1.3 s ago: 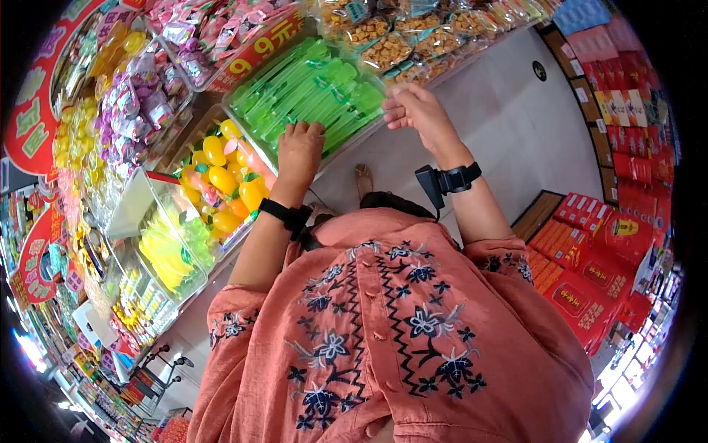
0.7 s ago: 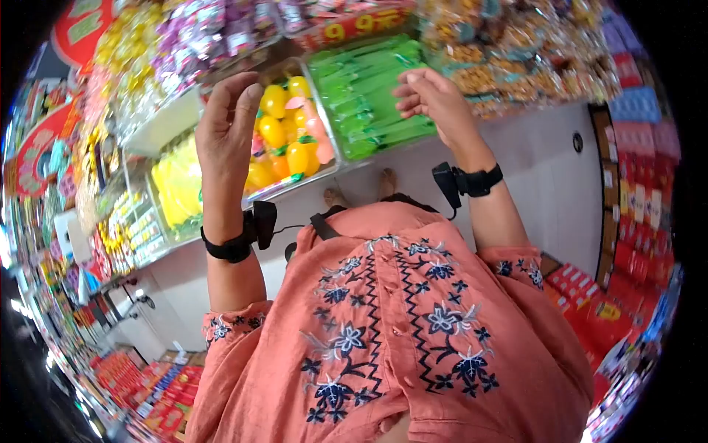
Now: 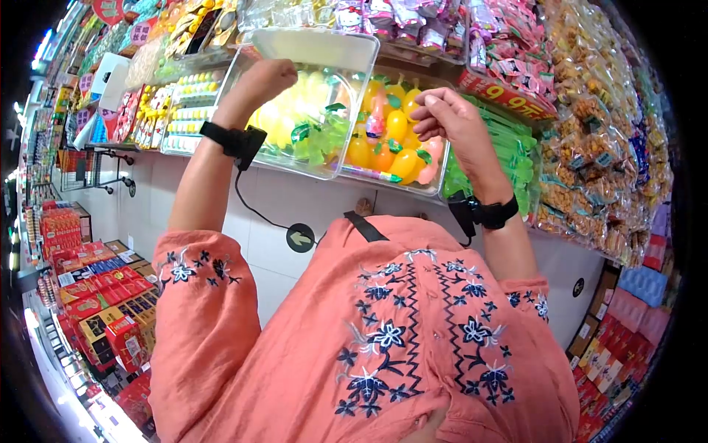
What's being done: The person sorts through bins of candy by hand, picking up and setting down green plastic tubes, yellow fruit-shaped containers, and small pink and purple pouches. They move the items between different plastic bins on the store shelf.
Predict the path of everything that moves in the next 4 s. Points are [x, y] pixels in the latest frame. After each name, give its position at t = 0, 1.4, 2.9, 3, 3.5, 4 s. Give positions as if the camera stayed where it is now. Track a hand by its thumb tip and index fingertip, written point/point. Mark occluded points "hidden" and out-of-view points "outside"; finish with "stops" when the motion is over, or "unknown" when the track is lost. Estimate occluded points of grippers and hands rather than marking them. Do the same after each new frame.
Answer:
green rose-shaped candy tube: [315, 114] [338, 60] [506, 138] [496, 144] [507, 122] [510, 139]
left hand: [294, 78]/[291, 74] [310, 72]/[313, 68] [472, 153]/[470, 143] [466, 152]/[464, 141] [486, 121]/[488, 114] [494, 142]/[497, 135]
right hand: [432, 97]/[420, 103] [391, 45]/[381, 34] [553, 149]/[540, 135] [538, 152]/[528, 144] [534, 173]/[525, 166] [526, 188]/[517, 185]

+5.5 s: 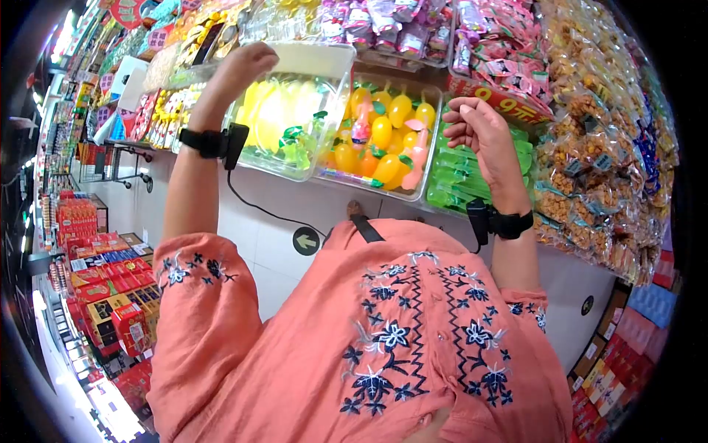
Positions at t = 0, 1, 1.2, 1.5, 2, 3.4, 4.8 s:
green rose-shaped candy tube: [291, 135] [292, 125] [273, 107] [283, 82] [367, 91] [498, 185] [499, 183]
left hand: [275, 58]/[273, 60] [276, 118]/[280, 112] [250, 105]/[253, 97] [260, 102]/[256, 96] [332, 123]/[335, 121] [467, 179]/[471, 171] [480, 174]/[490, 165]
right hand: [466, 109]/[452, 107] [375, 103]/[366, 106] [369, 98]/[361, 101] [356, 81]/[351, 76] [424, 64]/[400, 70] [524, 219]/[519, 212] [513, 197]/[513, 188]

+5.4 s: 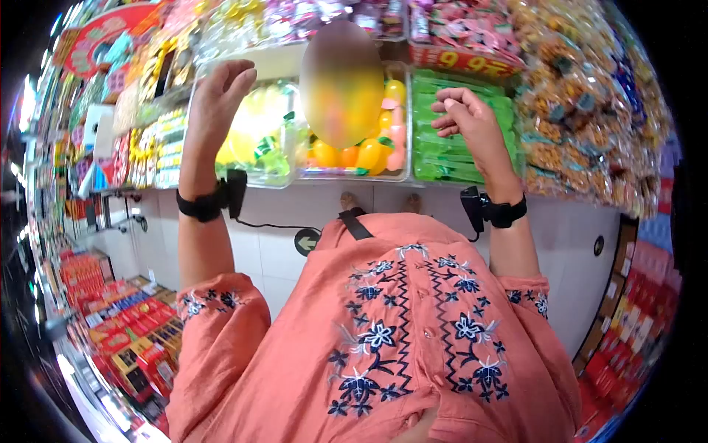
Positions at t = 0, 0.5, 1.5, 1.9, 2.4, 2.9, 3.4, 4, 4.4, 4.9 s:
green rose-shaped candy tube: [265, 147] [265, 147] [241, 114] [283, 72] [391, 91] [444, 116] [428, 151] [467, 157] [491, 157] [490, 153]
left hand: [250, 73]/[251, 67] [254, 118]/[257, 115] [214, 109]/[218, 100] [256, 101]/[252, 87] [355, 113]/[355, 99] [398, 125]/[398, 122] [398, 148]/[394, 147] [436, 151]/[439, 145] [466, 154]/[470, 149] [465, 156]/[470, 151]
right hand: [448, 100]/[437, 97] [346, 95]/[340, 95] [328, 85]/[323, 86] [334, 51]/[326, 49] [438, 70]/[418, 68] [491, 106]/[475, 103] [461, 151]/[450, 150] [510, 178]/[502, 175] [526, 190]/[518, 188] [521, 187]/[513, 185]

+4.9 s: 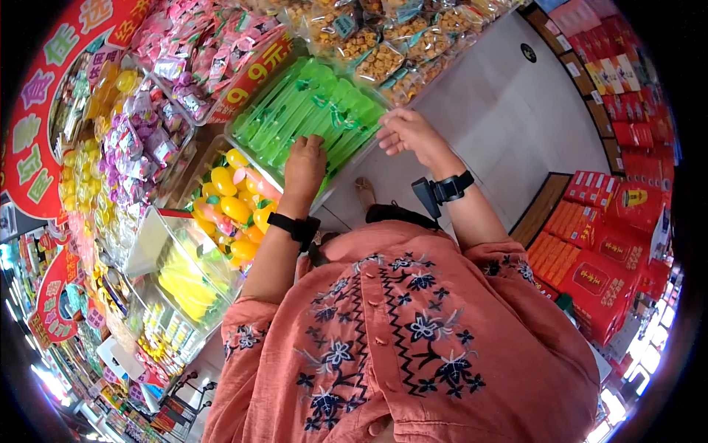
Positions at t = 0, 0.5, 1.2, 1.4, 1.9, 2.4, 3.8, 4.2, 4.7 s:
green rose-shaped candy tube: [336, 123] [334, 123] [302, 126] hidden hidden hidden hidden hidden hidden
green rose-shaped candy tube: hidden hidden hidden hidden [191, 278] [199, 255] [183, 249] [278, 199] [331, 156]
left hand: [321, 150]/[321, 141] [318, 153]/[318, 145] [305, 158]/[297, 147] [244, 187]/[234, 180] [161, 278]/[159, 275] [185, 264]/[189, 261] [191, 271]/[183, 263] [261, 232]/[257, 224] [315, 182]/[311, 176]
right hand: [386, 118]/[381, 123] [381, 116]/[376, 120] [347, 113]/[341, 120] [282, 130]/[280, 136] [194, 234]/[195, 234] [190, 249]/[191, 250] [190, 214]/[188, 206] [299, 162]/[294, 158] [394, 107]/[387, 106]

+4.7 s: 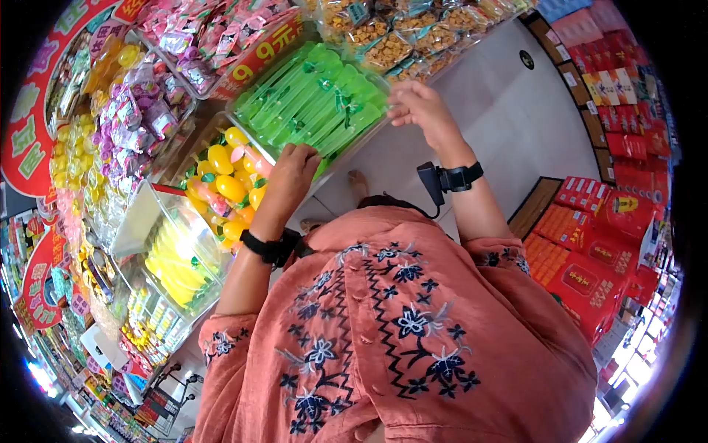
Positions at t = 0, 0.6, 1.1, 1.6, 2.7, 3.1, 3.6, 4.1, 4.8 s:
green rose-shaped candy tube: [335, 133] [353, 118] [346, 121] [325, 140] hidden hidden hidden hidden hidden
green rose-shaped candy tube: [198, 263] [198, 263] [198, 263] [198, 263] [198, 263] [198, 263] [198, 263] [185, 255] [162, 221]
left hand: [317, 158]/[313, 154] [337, 145]/[335, 136] [330, 152]/[329, 143] [247, 148]/[244, 144] [129, 274]/[128, 264] [155, 273]/[153, 269] [176, 260]/[177, 258] [169, 265]/[169, 260] [174, 261]/[168, 256]
right hand: [399, 91]/[392, 91] [413, 97]/[405, 97] [389, 101]/[384, 101] [338, 91]/[330, 94] [236, 150]/[236, 155] [156, 233]/[161, 237] [175, 235]/[177, 241] [177, 223]/[179, 228] [169, 243]/[175, 241]

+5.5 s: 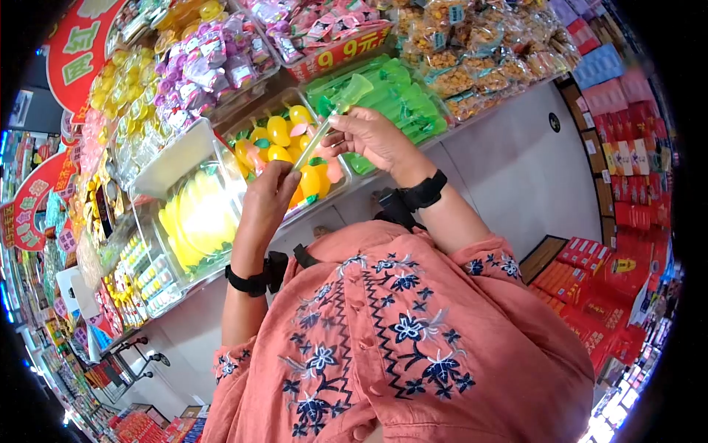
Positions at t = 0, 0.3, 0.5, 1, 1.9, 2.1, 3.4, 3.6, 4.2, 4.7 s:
green rose-shaped candy tube: [329, 124] [340, 118] [345, 117] [366, 124] [369, 107] [371, 107] [370, 111] [368, 109] [372, 104] [374, 102]
left hand: [296, 176]/[290, 174] [306, 167]/[300, 166] [312, 162]/[307, 160] [335, 160]/[328, 157] [351, 119]/[346, 117] [351, 119]/[345, 111] [350, 132]/[350, 121] [349, 131]/[348, 116] [346, 122]/[346, 116] [352, 119]/[353, 106]
right hand: [336, 116]/[325, 123] [351, 110]/[337, 115] [360, 107]/[347, 110] [381, 112]/[373, 117] [409, 102]/[399, 103] [407, 99]/[397, 99] [386, 92]/[379, 88] [386, 90]/[381, 87] [392, 90]/[388, 84] [396, 91]/[393, 83]

